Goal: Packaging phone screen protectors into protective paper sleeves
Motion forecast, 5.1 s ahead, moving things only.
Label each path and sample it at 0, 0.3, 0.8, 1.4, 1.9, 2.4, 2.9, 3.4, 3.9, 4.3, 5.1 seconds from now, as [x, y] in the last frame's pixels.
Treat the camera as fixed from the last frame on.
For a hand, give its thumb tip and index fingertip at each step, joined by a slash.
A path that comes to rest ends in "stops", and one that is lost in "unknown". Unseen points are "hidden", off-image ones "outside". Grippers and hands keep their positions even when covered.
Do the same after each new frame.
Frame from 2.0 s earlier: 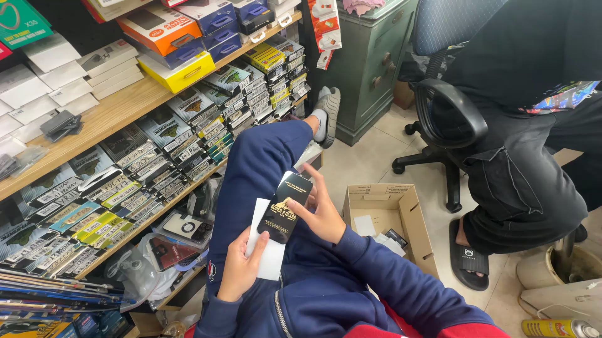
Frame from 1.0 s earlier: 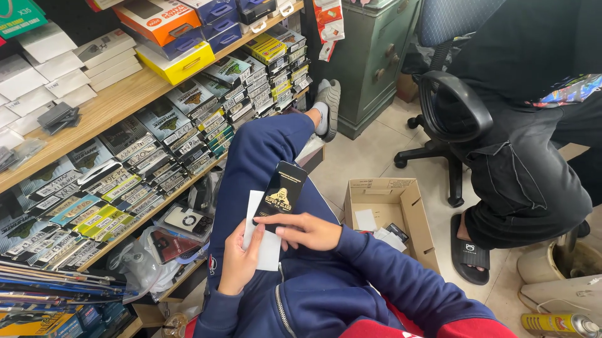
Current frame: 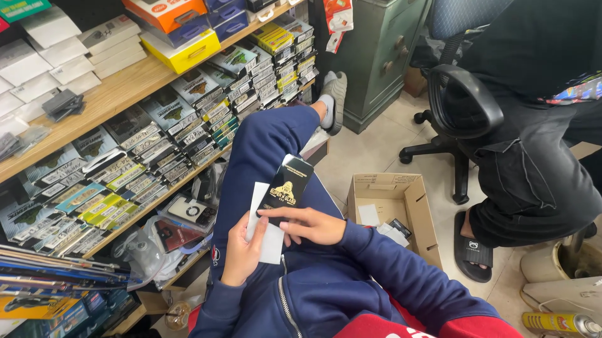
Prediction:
black screen protector with gold print: [286, 190] [286, 192] [286, 189] [280, 183] [276, 182] [285, 187] [287, 188] [291, 190] [289, 190] [289, 189] [285, 185]
right hand: [283, 225]/[261, 213] [303, 188]/[300, 158] [299, 192]/[294, 162] [290, 205]/[271, 190] [288, 207]/[269, 193] [308, 180]/[302, 155] [293, 195]/[279, 174] [290, 205]/[274, 193] [291, 208]/[276, 189] [288, 219]/[270, 211] [296, 194]/[283, 170]

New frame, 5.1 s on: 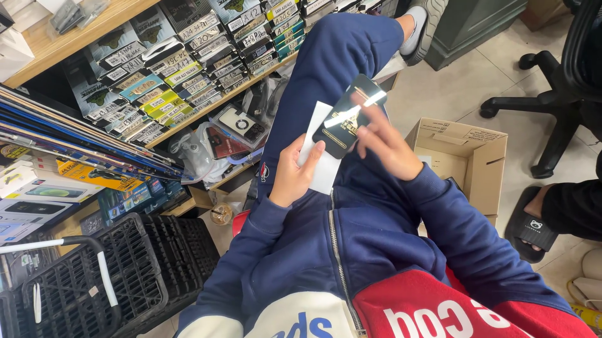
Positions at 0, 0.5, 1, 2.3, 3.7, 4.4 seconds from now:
right hand: [362, 129]/[353, 98] [369, 124]/[368, 88] [365, 130]/[355, 99] [368, 123]/[376, 79] [345, 164]/[325, 158] [351, 153]/[332, 141]

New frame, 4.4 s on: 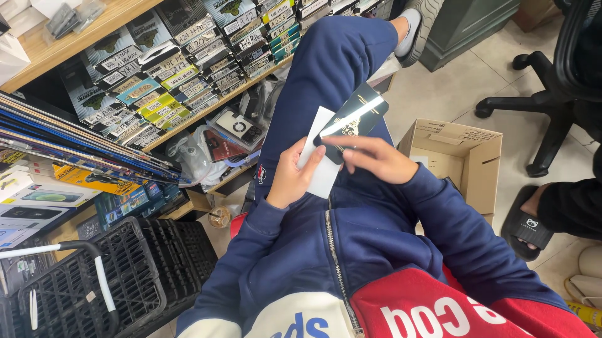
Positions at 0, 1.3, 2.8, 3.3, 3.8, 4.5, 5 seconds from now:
black screen protector with gold print: [351, 123] [380, 96] hidden hidden hidden hidden hidden
white paper sleeve: [322, 158] [330, 162] [333, 154] [457, 125] [431, 197] [425, 200] hidden
left hand: [324, 147]/[328, 150] [324, 151]/[326, 160] [327, 151]/[330, 143] [324, 146]/[333, 141] [329, 141]/[337, 138] [335, 138]/[340, 135] [332, 137]/[337, 134]
right hand: [348, 153]/[329, 142] [384, 108]/[379, 101] [347, 138]/[344, 119] [483, 121]/[488, 113] [445, 203]/[448, 197] [424, 204]/[434, 205] [425, 200]/[448, 195]

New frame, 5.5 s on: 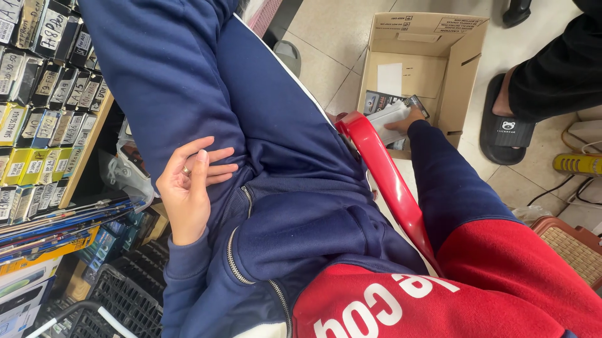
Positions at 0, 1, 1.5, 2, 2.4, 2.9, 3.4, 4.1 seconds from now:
stack of white paper sleeves: [388, 120] [263, 175] [188, 153] [206, 155] [176, 194] [28, 257] [25, 261] outside
silver and black screen protector box: [415, 106] [415, 106] [415, 106] [399, 110] [312, 95] outside outside outside
left hand: [202, 152]/[213, 141] [246, 205]/[303, 147] [193, 150]/[219, 105] [210, 145]/[225, 110] [189, 164]/[200, 117] outside/[26, 194] [18, 233]/[16, 197] [100, 199]/[82, 154]
right hand: [386, 126]/[410, 107] [275, 177]/[279, 150] [403, 91]/[405, 81] [398, 131]/[393, 107] [382, 55]/[422, 28] [177, 191]/[140, 137] [187, 230]/[142, 175] [180, 183]/[160, 137]

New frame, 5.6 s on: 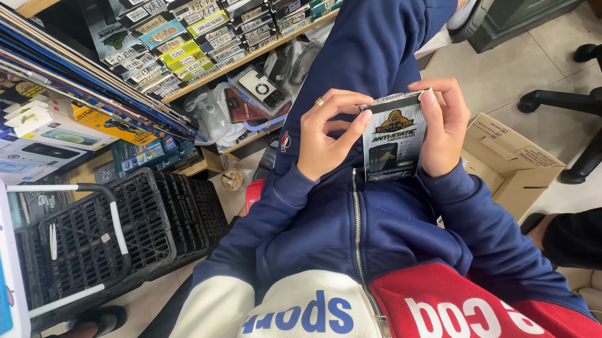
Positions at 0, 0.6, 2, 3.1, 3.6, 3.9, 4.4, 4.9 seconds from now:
silver and black screen protector box: [394, 137] [395, 141] [398, 139] [356, 116] [99, 61] [89, 59] [94, 59] [100, 35]
left hand: [369, 114]/[370, 100] [373, 118]/[376, 106] [379, 131]/[372, 99] [339, 133]/[335, 103] [103, 106]/[101, 81] [84, 95]/[85, 71] [94, 99]/[96, 78] [119, 77]/[107, 51]
right hand: [428, 94]/[413, 91] [421, 93]/[417, 95] [450, 96]/[420, 91] [382, 126]/[390, 101] unknown

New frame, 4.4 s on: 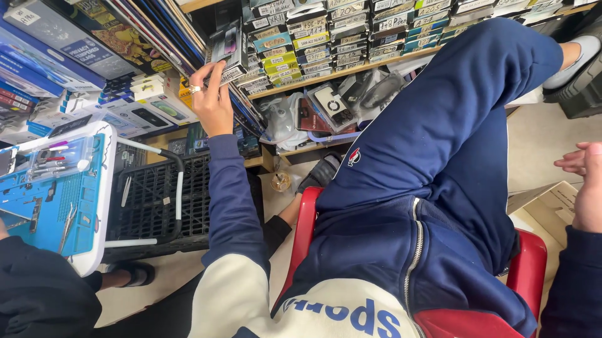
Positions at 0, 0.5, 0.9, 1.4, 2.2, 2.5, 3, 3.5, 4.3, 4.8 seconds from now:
silver and black screen protector box: [227, 49] [230, 32] [229, 30] hidden hidden hidden hidden hidden hidden hidden
silver and black screen protector box: hidden hidden hidden hidden [478, 275] [471, 273] [477, 280] [504, 274] [469, 148] [494, 146]
left hand: [215, 80]/[225, 64] [231, 67]/[231, 45] [248, 71]/[238, 54] [413, 122]/[425, 104] [466, 180]/[481, 177] [467, 180]/[483, 179] [468, 180]/[483, 178] [468, 181]/[480, 179] [460, 192]/[448, 109] [430, 148]/[433, 109]
right hand: [596, 146]/[576, 147] [588, 146]/[572, 149] [585, 150]/[573, 152] [566, 181]/[561, 183] [481, 268]/[480, 278] [472, 259]/[476, 273] [468, 268]/[476, 273] [505, 270]/[515, 268] [505, 156]/[489, 153] [549, 145]/[539, 138]

